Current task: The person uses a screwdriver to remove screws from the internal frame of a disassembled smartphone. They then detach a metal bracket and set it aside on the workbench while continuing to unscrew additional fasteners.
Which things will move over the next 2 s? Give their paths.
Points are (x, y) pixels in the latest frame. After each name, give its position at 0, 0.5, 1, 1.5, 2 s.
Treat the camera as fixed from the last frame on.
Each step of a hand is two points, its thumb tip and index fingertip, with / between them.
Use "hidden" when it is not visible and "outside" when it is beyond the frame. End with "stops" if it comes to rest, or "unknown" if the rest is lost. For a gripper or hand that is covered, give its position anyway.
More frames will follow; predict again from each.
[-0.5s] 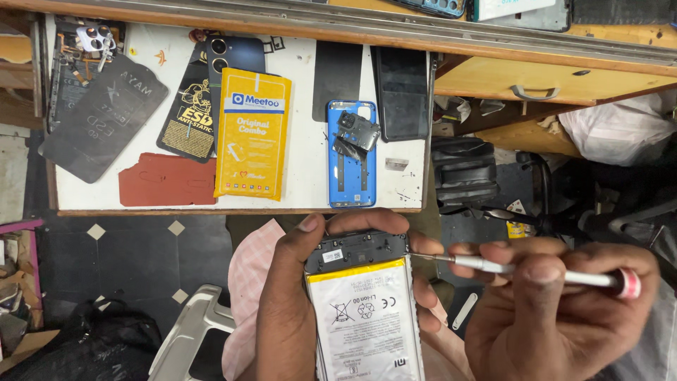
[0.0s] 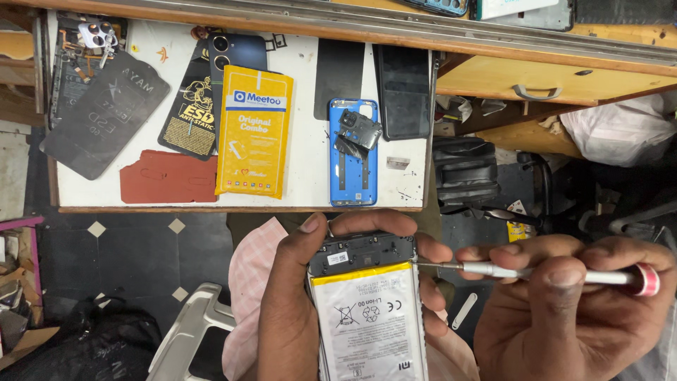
disassembled smartphone with exposed battery: (369, 317) (366, 308) (356, 305) (364, 305) (352, 295)
white screwdriver with red cap: (532, 273) (524, 281) (462, 320) (467, 288) (410, 339)
left hand: (308, 215)/(405, 226) (304, 206)/(383, 212) (299, 203)/(369, 205) (307, 199)/(378, 206) (307, 194)/(358, 215)
right hand: (569, 258)/(584, 260) (500, 257)/(556, 245) (442, 314)/(442, 297) (454, 280)/(510, 265) (378, 336)/(370, 313)

